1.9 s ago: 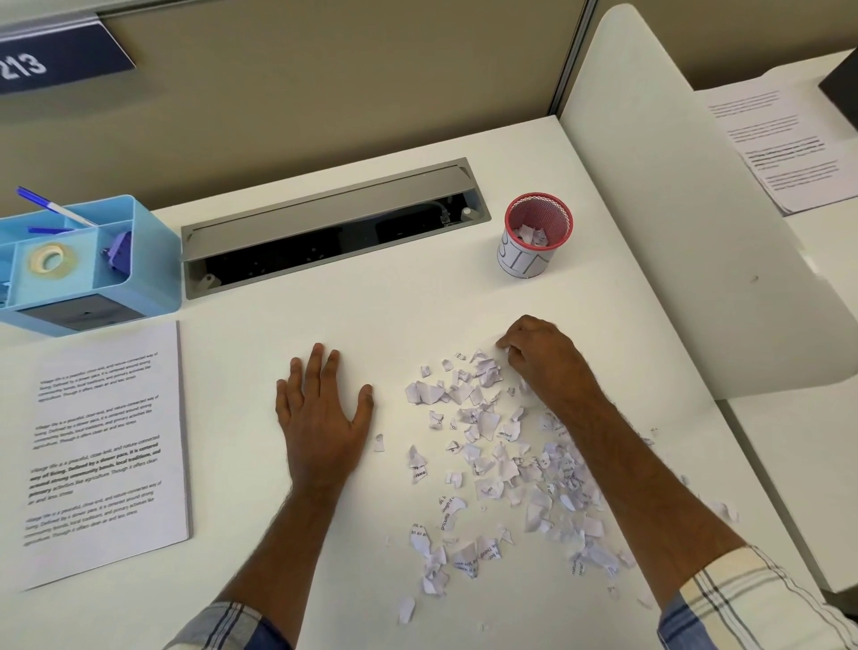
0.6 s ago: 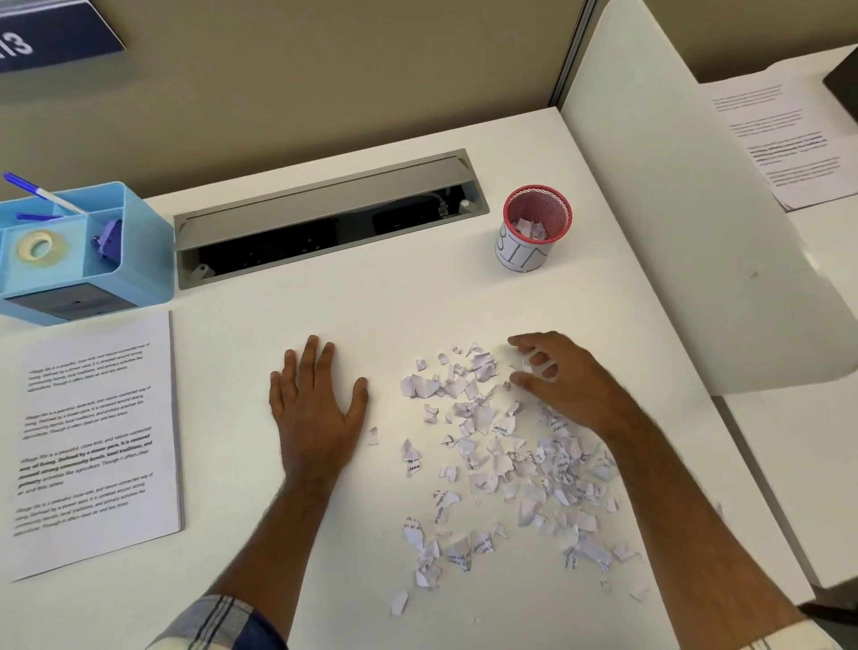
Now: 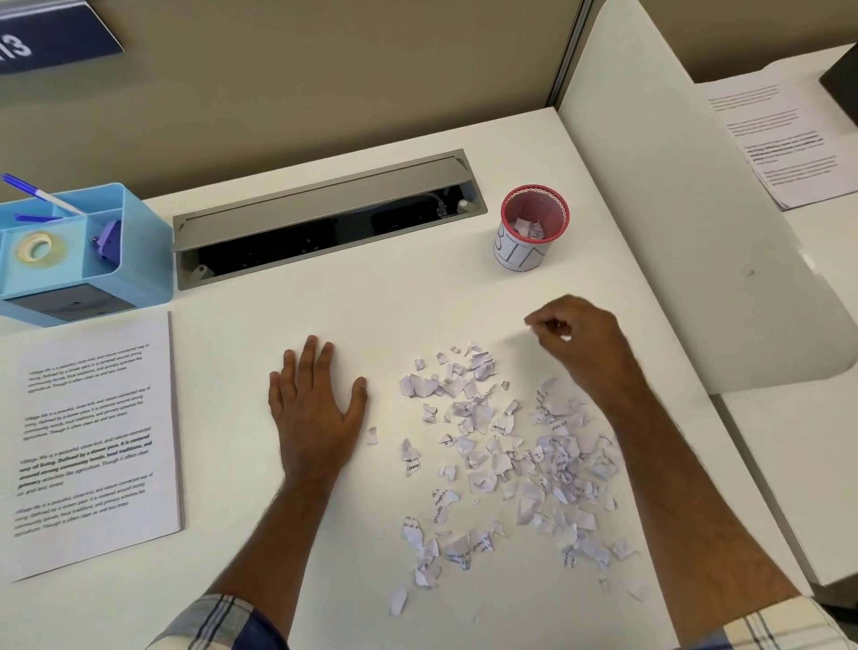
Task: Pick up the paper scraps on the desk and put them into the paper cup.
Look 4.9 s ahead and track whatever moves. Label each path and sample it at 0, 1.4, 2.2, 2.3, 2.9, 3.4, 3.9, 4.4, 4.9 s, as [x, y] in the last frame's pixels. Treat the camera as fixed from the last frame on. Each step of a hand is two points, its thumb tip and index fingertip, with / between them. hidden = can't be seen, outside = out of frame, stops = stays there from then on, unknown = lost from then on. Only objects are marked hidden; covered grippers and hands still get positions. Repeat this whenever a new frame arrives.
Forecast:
small pinch of white paper scraps: hidden [592, 378] [572, 373] [576, 341] [523, 217] hidden hidden hidden hidden
small white paper scrap: hidden hidden hidden [614, 412] [614, 412] [614, 412] [614, 412] [599, 427] [612, 398]
right hand: [540, 330]/[529, 324] [574, 377]/[565, 358] [585, 375]/[575, 370] [581, 334]/[574, 328] [538, 205]/[528, 199] [586, 306]/[579, 289] [641, 459]/[619, 412] [607, 434]/[592, 425] [616, 404]/[606, 393]

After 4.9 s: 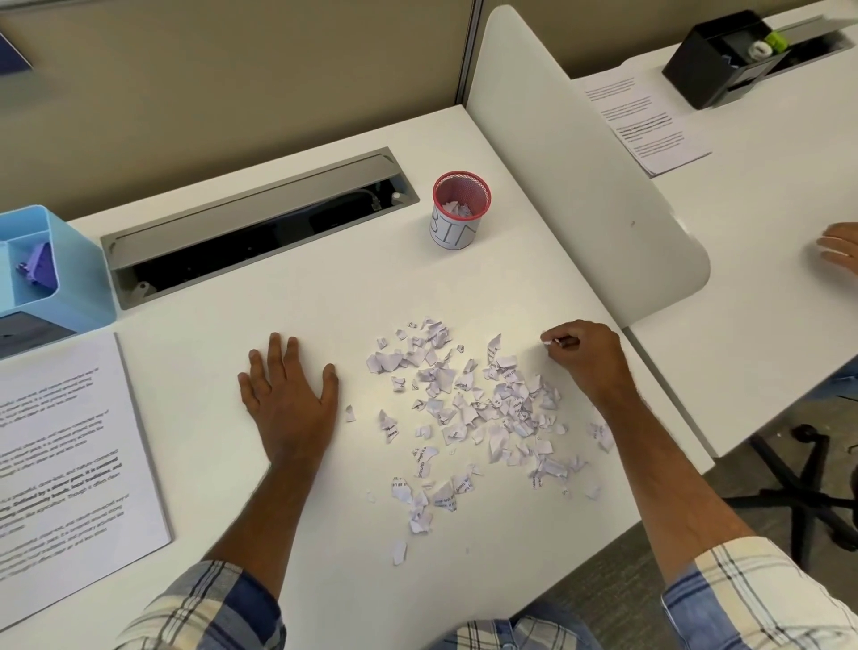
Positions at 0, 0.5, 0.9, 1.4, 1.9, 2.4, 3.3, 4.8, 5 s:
small white paper scrap: [548, 342] [486, 204] hidden hidden hidden hidden hidden hidden hidden
small pinch of white paper scraps: hidden hidden hidden hidden [596, 399] [610, 394] [545, 327] hidden hidden
right hand: [552, 346]/[543, 338] [489, 211]/[483, 205] [487, 193]/[478, 180] [568, 321]/[564, 311] [657, 410]/[650, 393] [588, 405]/[594, 380] [547, 325]/[539, 317] [601, 380]/[585, 366] [629, 426]/[622, 407]

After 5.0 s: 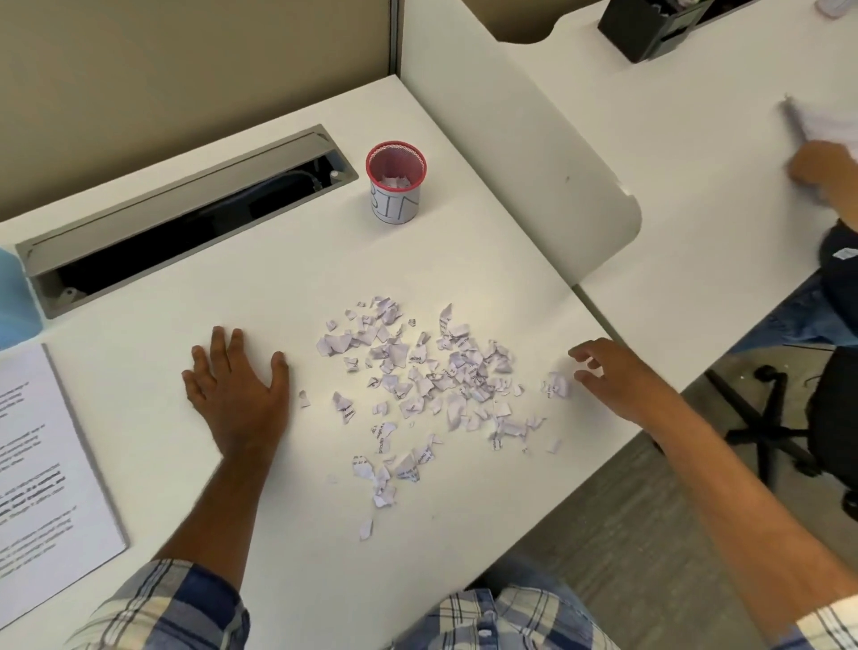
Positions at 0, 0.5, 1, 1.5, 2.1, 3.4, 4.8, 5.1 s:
crumpled printed paper scraps: [555, 386] [558, 387] [524, 371] [500, 297] [388, 154] hidden hidden hidden
torn white paper scraps: hidden hidden hidden [534, 422] [534, 422] [534, 422] [467, 274] [401, 181]
right hand: [581, 379]/[574, 362] [571, 410]/[565, 379] [528, 375]/[520, 372] [502, 302]/[501, 299] [388, 165]/[398, 153] [549, 467]/[545, 416] [473, 269]/[467, 260] [402, 180]/[407, 173]

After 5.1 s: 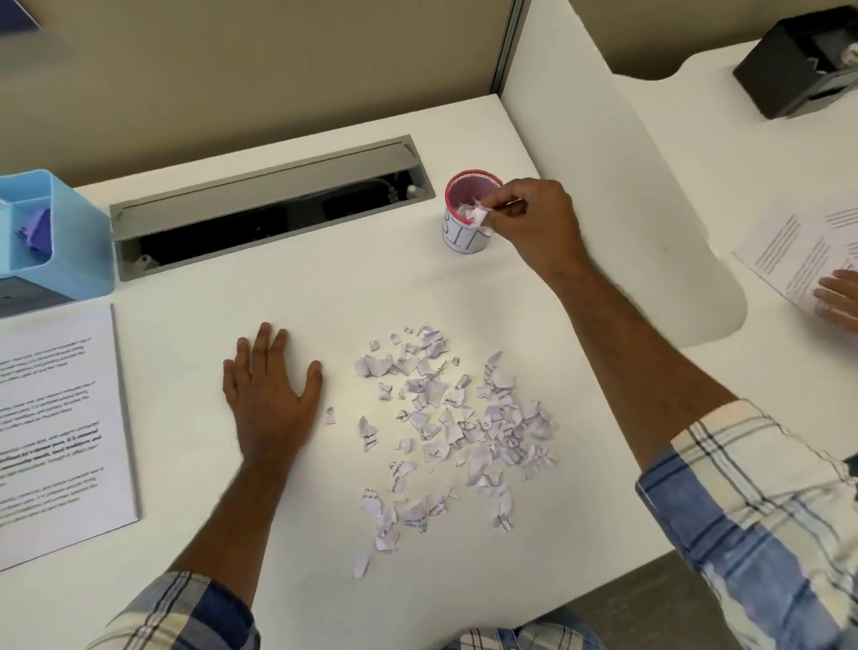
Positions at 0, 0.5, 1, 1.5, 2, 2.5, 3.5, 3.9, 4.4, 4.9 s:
crumpled white paper scraps: [539, 426] [539, 426] [539, 426] [546, 432] [556, 379] [503, 200] hidden hidden hidden hidden
left hand: [311, 367]/[278, 338] [311, 366]/[279, 338] [310, 366]/[279, 339] [309, 367]/[279, 340] [309, 366]/[278, 338] [308, 366]/[279, 338] [308, 365]/[280, 337] [335, 347]/[316, 330] [396, 367]/[389, 353] [378, 367]/[384, 361]
right hand: [480, 218]/[487, 211] [512, 196]/[501, 188] [539, 405]/[535, 376] [544, 444]/[528, 427] [557, 384]/[551, 376] [504, 212]/[501, 199] [535, 330]/[553, 288] stops

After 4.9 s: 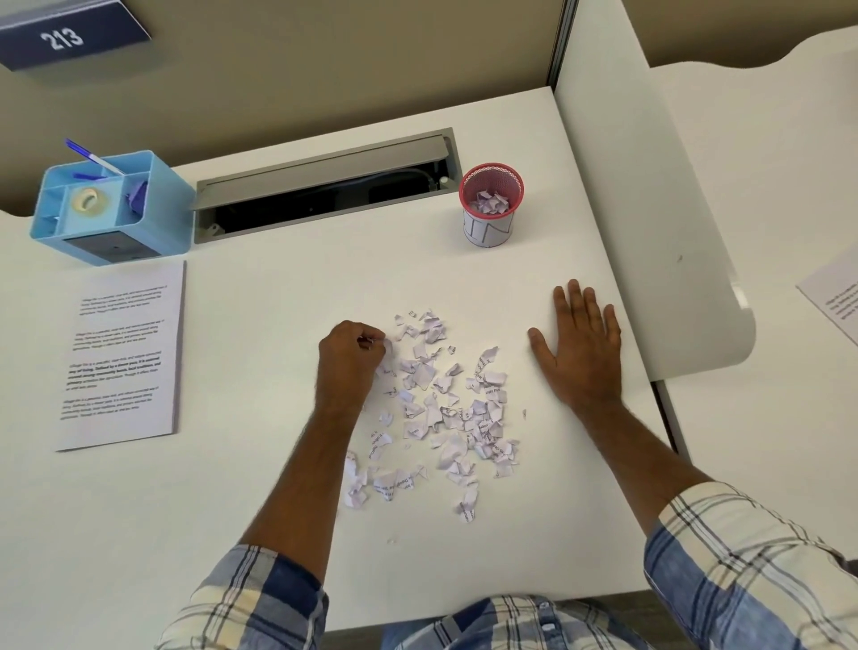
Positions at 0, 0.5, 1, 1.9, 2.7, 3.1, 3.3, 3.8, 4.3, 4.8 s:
torn white paper scraps: [383, 343] [447, 246] [502, 198] hidden hidden hidden hidden hidden hidden hidden
bunch of white paper scraps: hidden [430, 325] [430, 325] [419, 330] [439, 308] [488, 209] [496, 194] hidden hidden hidden
left hand: [373, 343]/[379, 338] [434, 244]/[439, 242] [491, 191]/[503, 178] [420, 340]/[414, 323] [432, 306]/[437, 301] [478, 205]/[481, 201] [489, 186]/[485, 181] [486, 198]/[488, 189] [514, 275]/[507, 255] [518, 273]/[515, 249]

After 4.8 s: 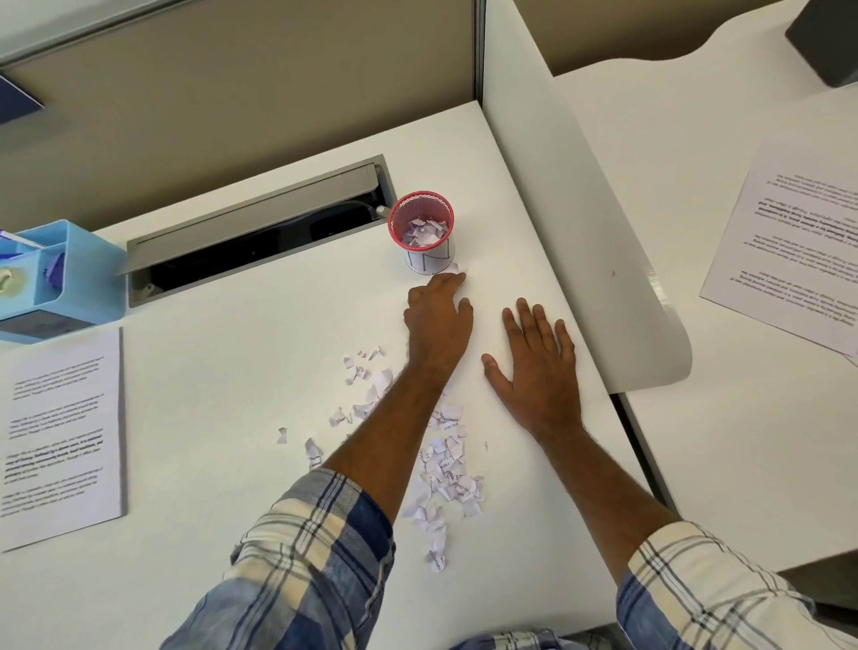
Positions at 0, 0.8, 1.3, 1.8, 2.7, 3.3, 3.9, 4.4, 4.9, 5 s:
pinch of tiny paper scraps: [362, 362] [362, 362] [362, 362] [370, 367] [364, 354] [410, 216] hidden hidden hidden hidden
bunch of crumpled paper scraps: hidden hidden hidden hidden [375, 413] [375, 413] [375, 413] [377, 407] [370, 380] [374, 356]
left hand: [463, 299]/[459, 273] [404, 281]/[397, 258] [352, 364]/[352, 342] [377, 377]/[372, 341] [374, 350]/[374, 349] [416, 209]/[411, 202] [379, 305]/[381, 302] [385, 423]/[374, 395] [371, 381]/[373, 374] [374, 353]/[377, 347]

